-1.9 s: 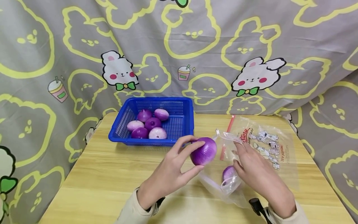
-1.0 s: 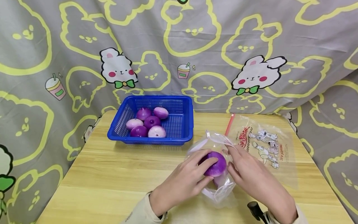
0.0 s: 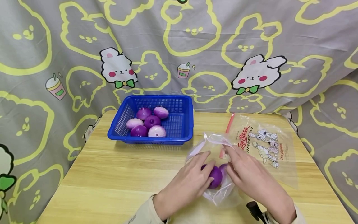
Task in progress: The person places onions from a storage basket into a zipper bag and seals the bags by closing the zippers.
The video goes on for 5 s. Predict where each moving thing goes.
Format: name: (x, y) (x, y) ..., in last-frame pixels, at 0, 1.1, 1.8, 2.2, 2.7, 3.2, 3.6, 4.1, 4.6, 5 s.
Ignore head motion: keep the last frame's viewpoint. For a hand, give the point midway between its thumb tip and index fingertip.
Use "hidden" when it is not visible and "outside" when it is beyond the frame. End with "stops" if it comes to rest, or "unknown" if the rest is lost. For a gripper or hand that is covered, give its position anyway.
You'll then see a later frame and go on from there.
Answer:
clear zipper bag with lilac seal: (215, 169) (224, 161) (224, 161) (225, 162) (225, 161) (224, 162) stops
left hand: (215, 172) (221, 190) (217, 184) (211, 177) (194, 158) (174, 138) (166, 135) (164, 130) (159, 127) (160, 127)
right hand: (226, 155) (241, 146) (242, 146) (242, 146) (243, 145) (242, 146) (242, 146) (242, 146) (238, 147) (237, 147)

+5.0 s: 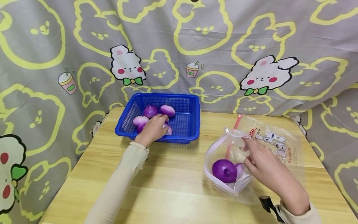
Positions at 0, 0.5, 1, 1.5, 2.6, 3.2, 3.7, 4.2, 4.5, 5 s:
pale purple and white onion: (167, 130) (167, 130) (167, 129) (168, 126) (169, 124) (169, 123) (171, 120) (174, 121) (178, 121) (187, 127)
left hand: (167, 125) (165, 126) (168, 126) (168, 123) (168, 120) (169, 117) (170, 116) (174, 118) (176, 119) (185, 127)

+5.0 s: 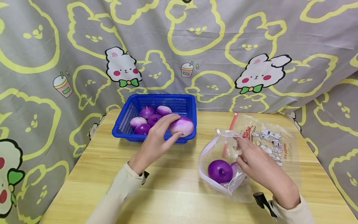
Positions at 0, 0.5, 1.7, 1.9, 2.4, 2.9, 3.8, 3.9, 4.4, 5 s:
pale purple and white onion: (182, 126) (202, 143) (224, 156) stops
left hand: (181, 126) (201, 145) (227, 161) (222, 162) (227, 173) (213, 167) (187, 142) (183, 138) (168, 134) (155, 132)
right hand: (238, 147) (237, 147) (232, 147) (233, 146) (232, 145) (232, 145) stops

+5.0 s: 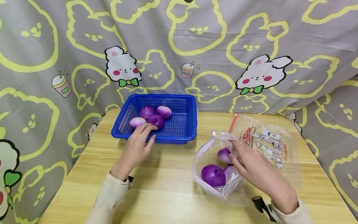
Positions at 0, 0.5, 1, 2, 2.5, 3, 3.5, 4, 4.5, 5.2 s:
purple onion with white patch: (144, 130) (144, 130) (144, 130) (147, 129) (147, 128) (146, 126) (147, 123) (153, 124) (166, 125) (180, 128)
left hand: (156, 133) (145, 130) (142, 128) (144, 128) (145, 128) (145, 124) (146, 122) (153, 121) (167, 124) (179, 129)

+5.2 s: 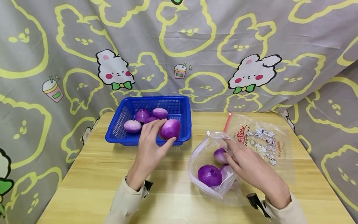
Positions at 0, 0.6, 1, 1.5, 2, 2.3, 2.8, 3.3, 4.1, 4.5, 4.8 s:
clear zipper bag with lilac seal: (215, 169) (215, 169) (214, 170) (213, 172) (209, 174) (206, 176) (204, 186) (209, 190) (200, 172) (209, 172) (209, 176)
dark purple onion: (209, 176) (209, 176) (209, 176) (209, 176) (209, 176) (209, 176) (201, 195) (205, 208) (215, 196) (228, 190) (228, 196)
pale purple and white onion: (221, 155) (221, 155) (221, 155) hidden hidden hidden hidden (204, 171) hidden hidden hidden
purple onion with white patch: (170, 129) (191, 141) (206, 156) (209, 160) (207, 163) (203, 163) (201, 171) (199, 181) (195, 169) (203, 170) (201, 176)
light purple onion: (226, 173) (226, 173) (226, 173) (226, 173) (226, 173) (223, 177) (219, 183) (214, 190) hidden hidden hidden
left hand: (171, 130) (189, 143) (205, 159) (210, 162) (207, 165) (204, 166) (200, 164) (186, 165) (167, 153) (168, 160) (164, 155)
right hand: (224, 146) (224, 146) (222, 147) (220, 148) (213, 153) (210, 158) (211, 165) (211, 173) (237, 174) (246, 157) (251, 160)

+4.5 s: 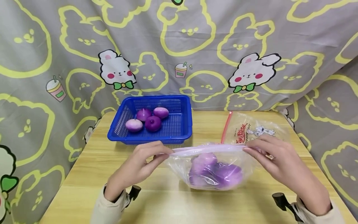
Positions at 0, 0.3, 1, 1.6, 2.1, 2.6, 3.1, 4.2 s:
clear zipper bag with lilac seal: (210, 167) (210, 171) (210, 159) (219, 155) (219, 154) (221, 150) (221, 153) (223, 153)
dark purple onion: (228, 175) (227, 179) (224, 166) (231, 158) stops
purple onion with white patch: (204, 164) (201, 168) (195, 164) (204, 157) (207, 158) (206, 155) stops
left hand: (170, 156) (166, 151) (169, 142) (180, 142) (181, 146) (184, 144) (189, 147) (189, 149)
right hand: (246, 152) (250, 154) (258, 151) (263, 142) (260, 142) (259, 135) (221, 142) (189, 146)

